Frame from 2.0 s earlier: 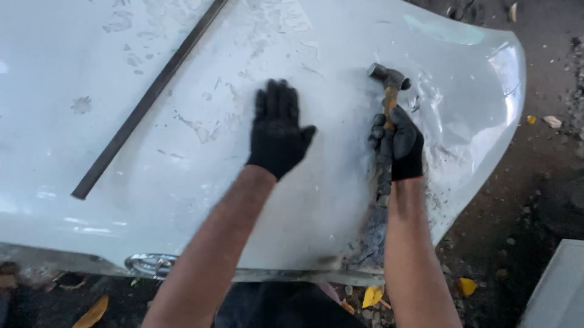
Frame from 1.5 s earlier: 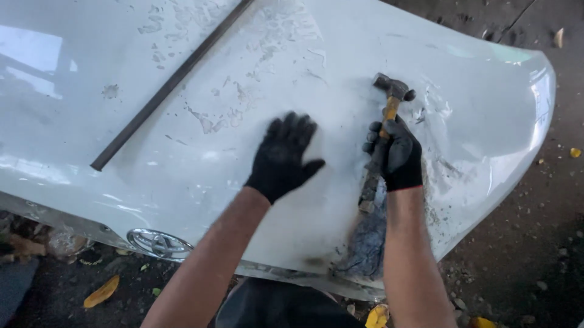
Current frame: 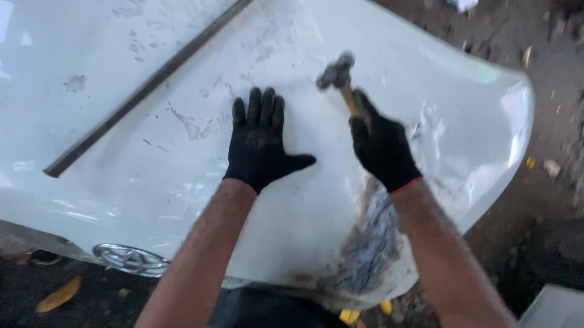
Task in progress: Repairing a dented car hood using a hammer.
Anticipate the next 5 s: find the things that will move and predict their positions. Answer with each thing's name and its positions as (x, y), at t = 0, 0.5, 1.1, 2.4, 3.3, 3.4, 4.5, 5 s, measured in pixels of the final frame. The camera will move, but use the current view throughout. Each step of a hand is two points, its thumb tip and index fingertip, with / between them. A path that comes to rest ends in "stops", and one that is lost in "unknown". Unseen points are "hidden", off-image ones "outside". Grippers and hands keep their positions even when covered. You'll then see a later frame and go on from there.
ball-peen hammer with yellow handle: (354, 109) (356, 118) (388, 163) (317, 104) (312, 98) (305, 114) (279, 120) (288, 122)
left hand: (311, 162)/(276, 97) (313, 155)/(280, 94) (349, 150)/(321, 101) (294, 126)/(257, 65) (281, 143)/(240, 91) (281, 143)/(240, 95) (268, 142)/(225, 95) (244, 147)/(198, 100)
right hand: (354, 121)/(359, 90) (351, 132)/(358, 109) (382, 167)/(378, 161) (326, 109)/(331, 80) (309, 111)/(315, 86) (303, 119)/(308, 91) (287, 125)/(292, 92) (287, 135)/(288, 106)

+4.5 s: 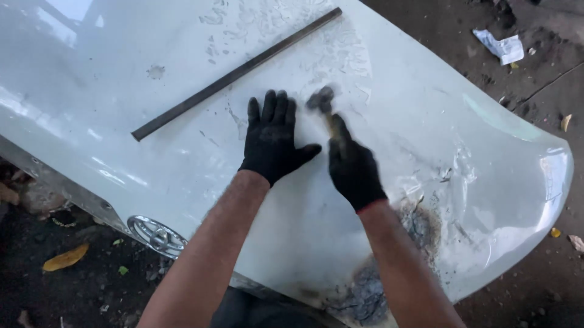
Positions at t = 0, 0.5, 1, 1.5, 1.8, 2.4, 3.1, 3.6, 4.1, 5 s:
ball-peen hammer with yellow handle: (334, 131) (339, 136) (328, 117) (330, 148) (344, 152) (346, 146) (310, 122) (313, 114) (317, 115) (342, 124)
long dark metal bar: (240, 72) (240, 72) (240, 72) (240, 72) (247, 71) (171, 17) stops
left hand: (316, 150)/(289, 100) (294, 150)/(265, 99) (295, 150)/(265, 102) (287, 134)/(270, 96) (245, 81)/(226, 51) (263, 118)/(250, 82) (278, 135)/(265, 100) (272, 140)/(257, 109) (270, 139)/(253, 109) (272, 141)/(251, 108)
right hand: (340, 138)/(353, 109) (335, 147)/(343, 121) (321, 134)/(328, 105) (324, 154)/(329, 132) (339, 153)/(339, 140) (341, 152)/(341, 137) (307, 139)/(315, 116) (314, 128)/(323, 99) (310, 132)/(314, 104) (339, 131)/(347, 107)

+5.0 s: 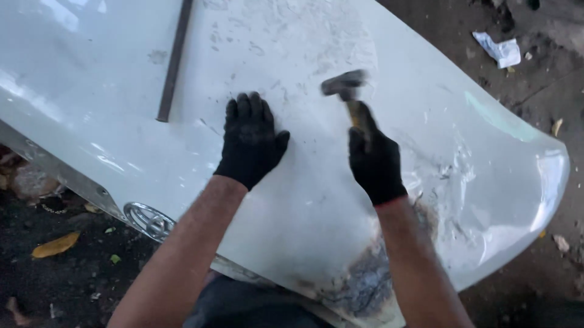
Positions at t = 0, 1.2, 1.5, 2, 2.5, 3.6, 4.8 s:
ball-peen hammer with yellow handle: (357, 123) (399, 140) (402, 135) (403, 137) (381, 208) (391, 147) (387, 103)
left hand: (284, 139)/(263, 105) (363, 128)/(346, 83) (375, 163)/(366, 118) (344, 221)/(339, 181) (293, 125)/(291, 95) (322, 115)/(302, 75) (321, 98)/(316, 65)
right hand: (354, 130)/(363, 106) (410, 131)/(398, 121) (412, 127)/(401, 115) (411, 131)/(404, 116) (381, 217)/(389, 183) (390, 157)/(398, 129) (384, 107)/(393, 85)

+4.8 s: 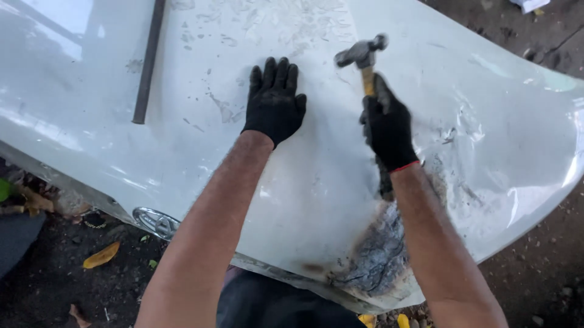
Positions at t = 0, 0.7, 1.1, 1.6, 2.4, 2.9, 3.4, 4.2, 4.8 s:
ball-peen hammer with yellow handle: (370, 94) (377, 95) (379, 102) (339, 91) (303, 102) (296, 118) (422, 155) (409, 144) (399, 140)
left hand: (303, 98)/(294, 65) (307, 98)/(293, 61) (310, 99)/(290, 62) (309, 102)/(290, 65) (271, 127)/(252, 92) (276, 133)/(258, 95) (353, 91)/(350, 50) (368, 83)/(366, 45) (335, 141)/(330, 95)
right hand: (367, 99)/(376, 74) (381, 101)/(388, 72) (378, 112)/(386, 85) (341, 102)/(350, 71) (304, 110)/(306, 78) (301, 136)/(306, 108) (413, 168)/(445, 134) (397, 155)/(425, 128) (392, 147)/(419, 124)

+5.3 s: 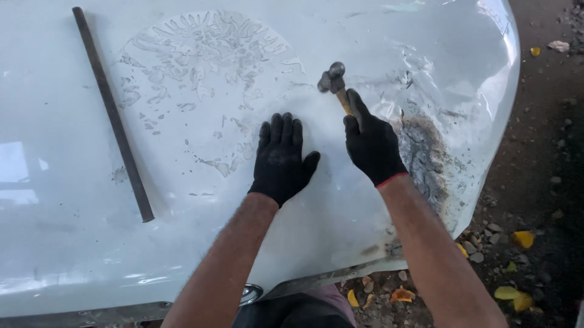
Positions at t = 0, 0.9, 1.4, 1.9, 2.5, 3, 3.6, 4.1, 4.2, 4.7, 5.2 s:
ball-peen hammer with yellow handle: (349, 110) (377, 96) (396, 87) (394, 91) (393, 113) (372, 135) (358, 151) (366, 159) (377, 179) (436, 220) (439, 300)
left hand: (314, 155)/(295, 121) (330, 138)/(310, 99) (342, 119)/(321, 82) (341, 121)/(320, 83) (332, 112)/(326, 82) (327, 110)/(322, 80) (338, 163)/(310, 118) (361, 241)/(335, 190) (365, 237)/(332, 187) (374, 236)/(341, 193) (374, 260)/(350, 232)
right hand: (347, 119)/(354, 88) (372, 110)/(382, 83) (378, 102)/(397, 66) (395, 100)/(406, 70) (390, 122)/(401, 96) (371, 146)/(380, 119) (355, 158)/(364, 130) (364, 173)/(372, 144) (377, 188)/(383, 158) (437, 231)/(438, 198) (439, 304)/(437, 280)

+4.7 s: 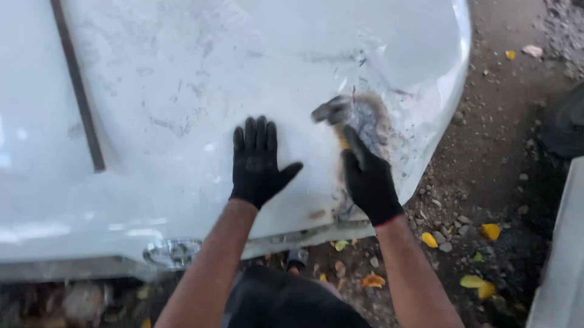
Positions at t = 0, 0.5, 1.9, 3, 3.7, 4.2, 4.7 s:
ball-peen hammer with yellow handle: (345, 145) (350, 220) (363, 222) (370, 236) (376, 234) (377, 230) (478, 146)
left hand: (298, 159)/(270, 117) (298, 182)/(276, 152) (328, 220)/(307, 171) (334, 221)/(311, 175) (370, 154)/(351, 116) (371, 153)/(357, 115) (374, 155)/(359, 115)
right hand: (344, 153)/(348, 127) (349, 222)/(351, 206) (368, 231)/(365, 222) (367, 239)/(362, 238) (370, 241)/(370, 238) (379, 230)/(377, 234) (467, 151)/(486, 134)

